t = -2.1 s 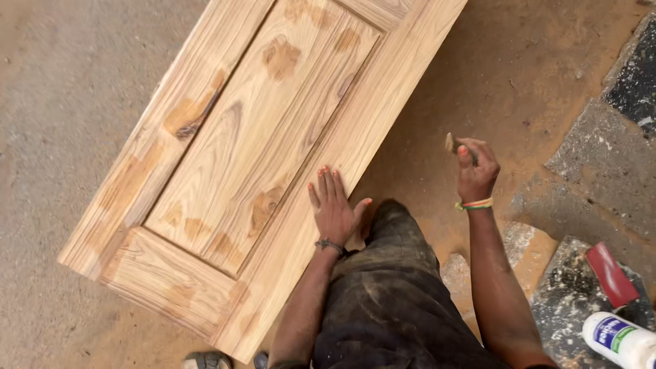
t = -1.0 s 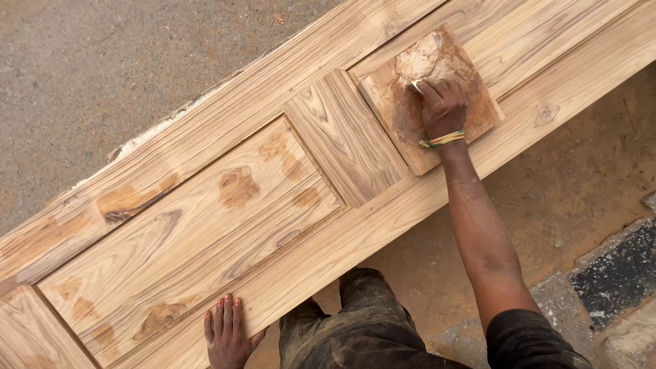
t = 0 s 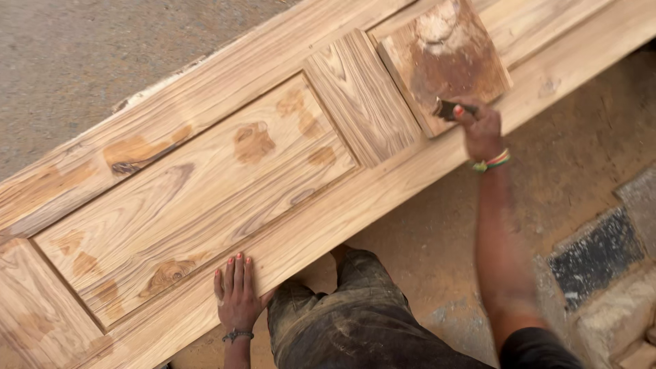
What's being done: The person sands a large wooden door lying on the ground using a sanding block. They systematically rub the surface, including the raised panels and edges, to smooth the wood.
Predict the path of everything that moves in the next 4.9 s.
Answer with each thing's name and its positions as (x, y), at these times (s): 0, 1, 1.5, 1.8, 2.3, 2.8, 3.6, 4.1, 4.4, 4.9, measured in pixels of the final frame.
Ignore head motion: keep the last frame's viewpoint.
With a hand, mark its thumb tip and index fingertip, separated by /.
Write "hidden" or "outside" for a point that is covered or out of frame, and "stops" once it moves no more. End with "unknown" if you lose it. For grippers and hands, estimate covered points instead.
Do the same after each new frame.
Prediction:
small metal putty scraper: (448, 109) (246, 281) (251, 313) (276, 270) (238, 301) (256, 290) (276, 280) (245, 293) (249, 298) (263, 293)
left hand: (278, 287)/(248, 258) (93, 360)/(76, 357) outside/(90, 361) outside/(98, 356) outside/(101, 356) (102, 368)/(105, 355) (103, 364)/(106, 353) (110, 366)/(112, 353) (109, 365)/(111, 353) (104, 367)/(106, 355)
right hand: (453, 113)/(449, 105) (251, 289)/(245, 281) (259, 319)/(250, 309) (275, 274)/(275, 265) (237, 307)/(241, 298) (261, 295)/(251, 289) (278, 284)/(271, 276) (242, 297)/(248, 291) (250, 301)/(254, 297) (263, 297)/(264, 290)

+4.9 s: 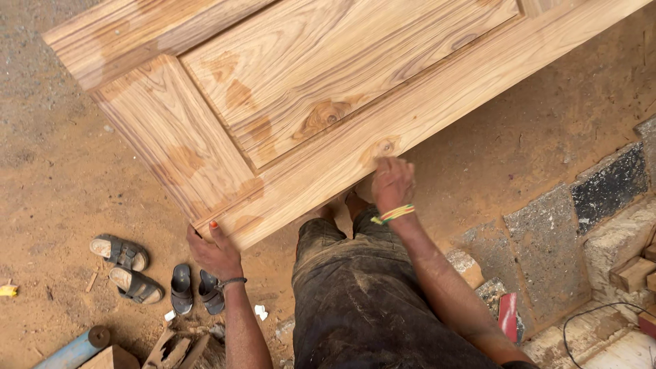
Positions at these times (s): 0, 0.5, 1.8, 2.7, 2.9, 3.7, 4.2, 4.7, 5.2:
small metal putty scraper: (380, 162) (389, 149) (392, 162) (389, 125) (388, 122) (466, 95) (516, 93) (595, 65) outside
left hand: (214, 223)/(192, 223) (211, 220)/(191, 220) (205, 212)/(187, 215) (321, 256)/(309, 266) (323, 260)/(314, 267) (320, 243)/(316, 247) (350, 233)/(342, 234) (365, 199)/(351, 202) (529, 33)/(503, 26)
right hand: (381, 165)/(379, 160) (390, 154)/(384, 144) (404, 163)/(389, 154) (393, 119)/(382, 127) (393, 112)/(378, 123) (469, 92)/(456, 94) (527, 94)/(516, 94) (607, 68)/(599, 64) outside

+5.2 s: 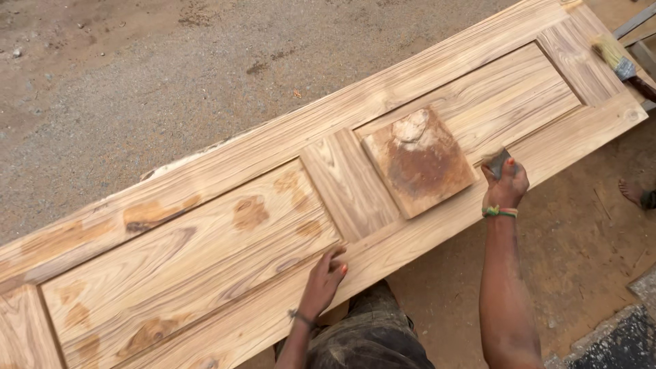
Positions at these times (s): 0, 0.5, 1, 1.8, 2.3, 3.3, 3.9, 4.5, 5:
small metal putty scraper: (495, 162) (442, 140) (424, 134) (378, 179) (361, 223) (339, 229) (398, 206) (356, 221) (365, 211)
square wooden block with putty: (418, 162) (412, 147) (391, 144) (236, 199) (246, 202) stops
left hand: (345, 267)/(342, 249) (414, 202)/(376, 189) (390, 196)/(367, 196) (245, 261)/(200, 245) (246, 272)/(209, 252) (250, 270)/(214, 248) (251, 265)/(215, 243) (250, 265)/(214, 244) (253, 271)/(216, 250)
right hand: (509, 162)/(503, 159) (449, 133)/(442, 137) (430, 128)/(429, 134) (373, 177)/(374, 173) (358, 228)/(354, 217) (345, 235)/(342, 230) (400, 208)/(398, 204) (358, 223)/(358, 218) (369, 214)/(364, 206)

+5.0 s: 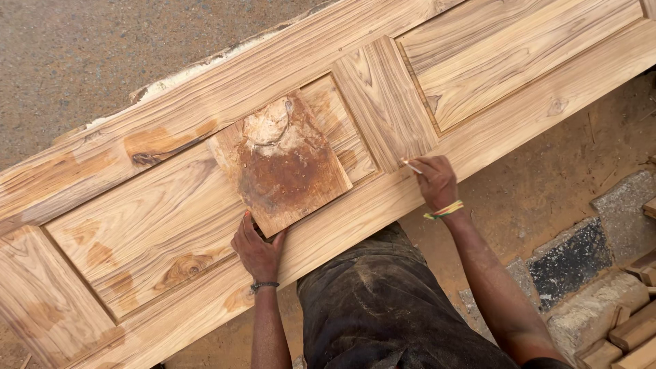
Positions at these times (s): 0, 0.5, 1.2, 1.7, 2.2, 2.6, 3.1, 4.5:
small metal putty scraper: (411, 166) (394, 189) (426, 160) (382, 205) (382, 201) (452, 150) (394, 192) (423, 185)
right hand: (415, 169)/(410, 160) (403, 190)/(395, 181) (423, 166)/(422, 160) (394, 203)/(388, 200) (391, 198)/(385, 196) (457, 152)/(452, 149) (399, 192)/(396, 189) (430, 183)/(422, 179)

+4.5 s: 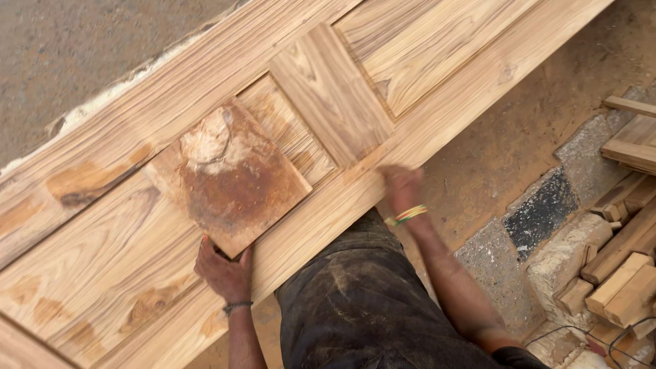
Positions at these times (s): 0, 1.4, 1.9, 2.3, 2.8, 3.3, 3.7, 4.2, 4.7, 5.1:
small metal putty scraper: (382, 170) (402, 153) (382, 135) (404, 129) (415, 116) (407, 121) (390, 155) (255, 148) (229, 154) (277, 153)
square wooden block with putty: (231, 177) (229, 180) (228, 181) (236, 175) (233, 176) (237, 175) (244, 173) (243, 167) (246, 164) (249, 164)
left hand: (252, 243)/(204, 237) (254, 247)/(208, 242) (254, 247)/(209, 244) (259, 241)/(215, 237) (259, 240)/(214, 236) (258, 243)/(213, 236) (264, 240)/(219, 235) (261, 237)/(214, 227) (266, 239)/(217, 226) (267, 237)/(221, 223)
right hand: (389, 168)/(381, 164) (411, 154)/(408, 145) (385, 141)/(384, 135) (409, 132)/(406, 123) (420, 118)/(416, 117) (407, 123)/(403, 124) (398, 156)/(390, 151) (265, 146)/(249, 144) (246, 149)/(225, 152) (284, 147)/(280, 150)

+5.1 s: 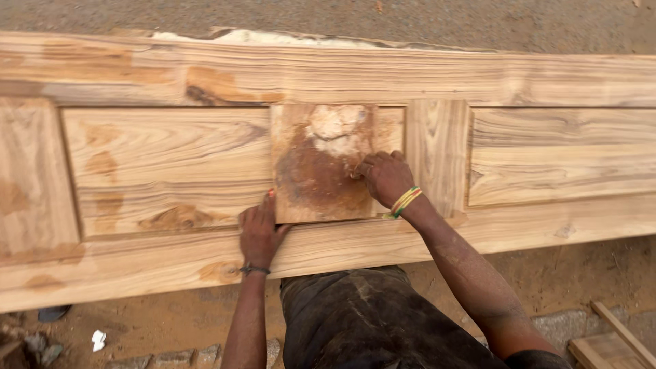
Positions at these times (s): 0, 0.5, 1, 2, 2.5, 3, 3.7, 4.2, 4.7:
small metal putty scraper: (358, 172) (487, 131) (429, 116) (440, 113) (463, 102) (448, 112) (488, 108) (499, 90) (488, 106)
square wooden block with putty: (323, 163) (321, 170) (332, 174) (331, 172) (335, 173) (332, 172) (334, 172) (329, 175) (328, 176)
left hand: (290, 229)/(271, 194) (296, 233)/(273, 203) (304, 231)/(281, 201) (306, 228)/(283, 201) (307, 230)/(284, 202) (309, 225)/(286, 197) (309, 225)/(287, 197) (309, 228)/(286, 202) (309, 229)/(285, 204)
right hand: (368, 172)/(361, 172) (494, 131)/(485, 125) (438, 115)/(429, 108) (447, 110)/(441, 106) (466, 107)/(460, 102) (454, 111)/(452, 105) (492, 109)/(489, 100) (506, 93)/(502, 90) (495, 107)/(486, 102)

